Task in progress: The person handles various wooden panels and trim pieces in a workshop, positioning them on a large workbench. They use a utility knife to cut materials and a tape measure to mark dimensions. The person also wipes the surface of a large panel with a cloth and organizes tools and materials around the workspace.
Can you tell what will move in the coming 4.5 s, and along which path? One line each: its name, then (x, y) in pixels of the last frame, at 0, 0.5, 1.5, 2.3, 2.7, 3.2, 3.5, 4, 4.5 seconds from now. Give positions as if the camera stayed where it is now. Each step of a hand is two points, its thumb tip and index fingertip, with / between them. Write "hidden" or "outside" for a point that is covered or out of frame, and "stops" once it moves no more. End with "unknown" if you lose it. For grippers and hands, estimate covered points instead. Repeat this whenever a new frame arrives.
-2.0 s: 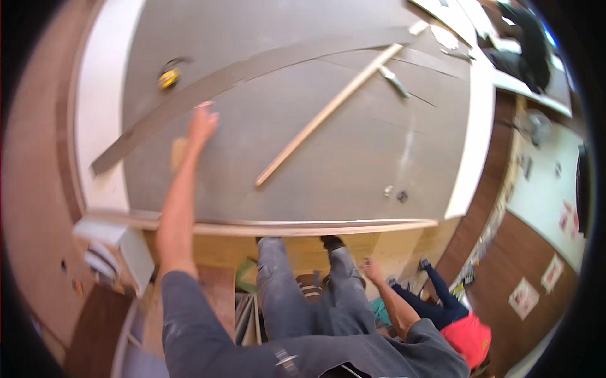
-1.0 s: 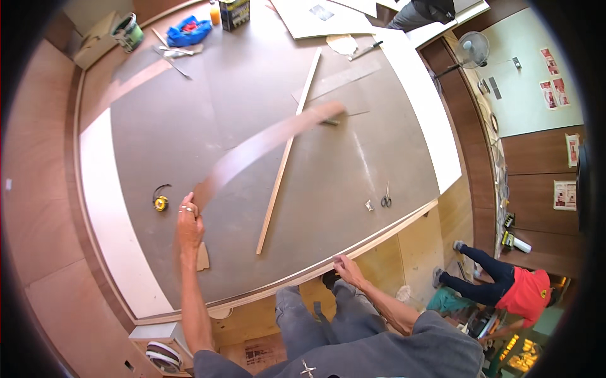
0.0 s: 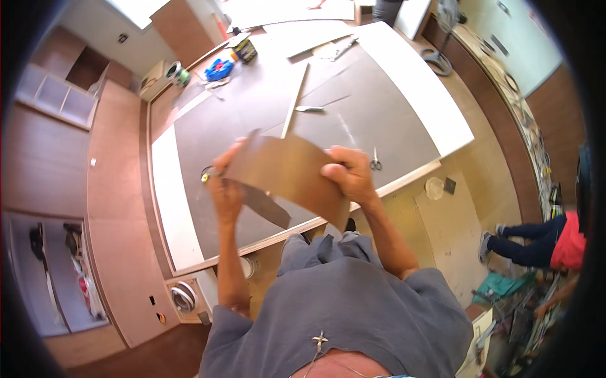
long brown laminate strip: (287, 170) (331, 146) (248, 133) (278, 178) (303, 199) (324, 212) (309, 220) (279, 196) (284, 207)
left hand: (234, 164)/(238, 147) (273, 173)/(278, 156) (217, 113)/(215, 100) (181, 143)/(195, 133) (208, 159)/(210, 159) (302, 192)/(295, 193) (291, 187)/(276, 199) (258, 153)/(277, 165) (270, 147)/(291, 161)
right hand: (322, 168)/(324, 168) (342, 176)/(335, 173) (303, 171)/(328, 135) (285, 211)/(298, 166) (303, 200)/(318, 198) (306, 198)/(317, 201) (324, 200)/(335, 214) (291, 160)/(288, 178) (280, 180)/(280, 178)

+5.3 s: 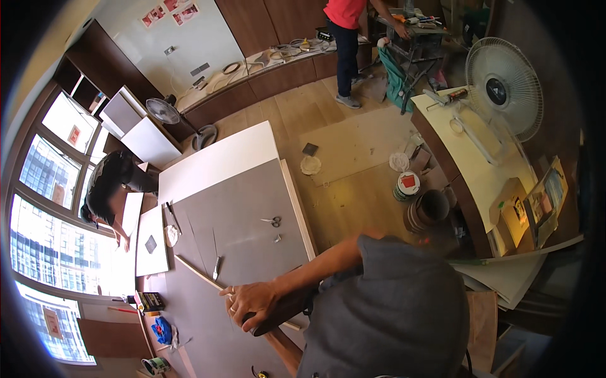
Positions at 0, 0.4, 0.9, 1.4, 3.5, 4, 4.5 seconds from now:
long brown laminate strip: (279, 312) (279, 321) (284, 317) (287, 305) (337, 39) (378, 21) (423, 15)
left hand: (211, 303)/(226, 294) (216, 301)/(232, 293) (225, 294)/(240, 289) (239, 298)/(255, 292) (337, 41)/(336, 40) (376, 23)/(377, 22) (420, 16)/(421, 17)
right hand: (248, 331)/(249, 326) (249, 334)/(239, 335) (249, 340)/(232, 335) (252, 313)/(235, 303) unknown

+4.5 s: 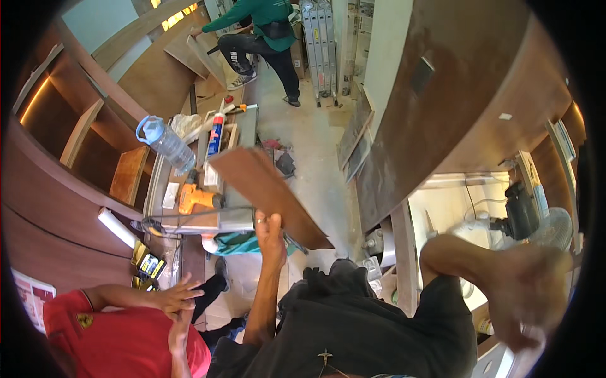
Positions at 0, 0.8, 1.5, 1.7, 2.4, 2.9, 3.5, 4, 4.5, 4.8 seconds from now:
long brown laminate strip: (268, 194) (298, 50) (314, 18) (316, 12) outside hidden hidden hidden hidden hidden
left hand: (275, 217)/(270, 204) (301, 53)/(301, 53) (310, 18)/(311, 18) (308, 15)/(310, 15) (305, 31)/(306, 33) (307, 28)/(307, 29) (302, 32)/(300, 34) (290, 52)/(285, 57) (288, 86)/(284, 93) (297, 119)/(297, 129)

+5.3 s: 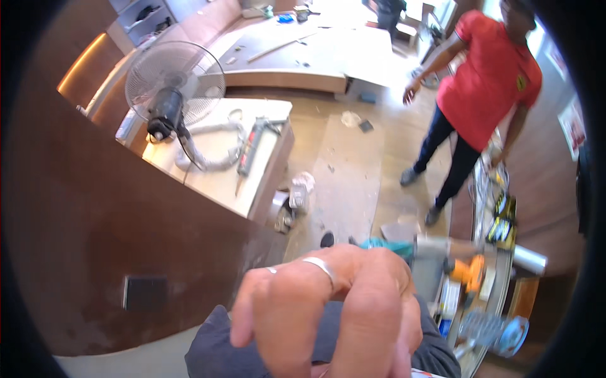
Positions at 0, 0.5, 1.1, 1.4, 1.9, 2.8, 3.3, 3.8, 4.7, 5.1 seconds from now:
left hand: (352, 265)/(353, 256) (354, 146)/(353, 142) (348, 79)/(348, 80) (361, 68)/(362, 70) (377, 72)/(380, 76) (314, 55)/(312, 56) (287, 67)/(284, 72) (255, 68)/(253, 72) (237, 65)/(238, 69) (259, 54)/(258, 54)
right hand: (412, 375)/outside (353, 8)/(339, 10) (326, 5)/(320, 5) (324, 6)/(321, 5) (350, 19)/(355, 17) (331, 39)/(328, 36) (312, 46)/(308, 47) (276, 58)/(275, 60) (287, 52)/(288, 53) (299, 51)/(301, 51)

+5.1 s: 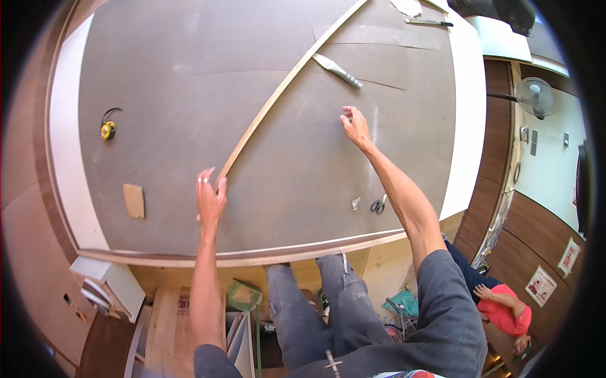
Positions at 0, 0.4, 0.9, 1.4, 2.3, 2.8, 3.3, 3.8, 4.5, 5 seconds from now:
long wooden stick: (276, 93) (280, 89) (277, 78) (277, 82) (193, 124) (185, 291) stops
large grey laminate sheet: (308, 43) (308, 43) (311, 44) (306, 34) (310, 105) (352, 173) hidden hidden outside outside
grey-handled utility knife: (337, 70) (337, 70) (337, 70) (337, 70) (293, 88) (316, 162) hidden hidden hidden hidden
short brown laminate strip: (377, 36) (377, 36) (377, 36) (377, 36) (366, 89) (400, 116) (383, 68) stops
white cloth: (407, 7) (407, 7) (407, 7) (407, 7) (406, 39) (428, 64) (421, 76) stops
left hand: (224, 182)/(213, 172) (247, 146)/(233, 133) (240, 142)/(230, 135) (230, 186)/(221, 171) (215, 265)/(202, 260) (192, 239)/(170, 220) unknown
right hand: (342, 116)/(345, 109) (349, 57)/(358, 51) (391, 76)/(395, 86) (402, 77)/(400, 84) (397, 181)/(391, 184) (489, 214)/(483, 208) unknown

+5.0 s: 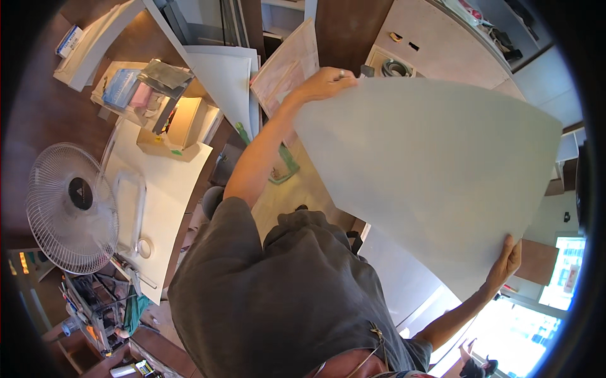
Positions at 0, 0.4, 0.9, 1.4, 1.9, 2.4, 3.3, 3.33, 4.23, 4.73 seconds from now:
large grey laminate sheet: (436, 170) (388, 104) (356, 97) (326, 73) (272, 66) (226, 74) (211, 96) (211, 99) hidden hidden
left hand: (354, 82)/(352, 89) (289, 70)/(291, 77) (262, 88)/(257, 86) (255, 152)/(254, 151) (263, 168)/(264, 169) (241, 214)/(245, 217) (333, 213)/(339, 210) (338, 210)/(343, 206) (367, 209)/(364, 208) (407, 193)/(403, 192)
right hand: (511, 240)/(506, 233) (477, 132)/(476, 146) (419, 79)/(429, 94) (372, 53)/(382, 65) (287, 31)/(293, 36) (200, 42)/(204, 46) (182, 78)/(179, 77) (179, 77)/(175, 75) (147, 73)/(135, 89) (349, 339)/(341, 350)

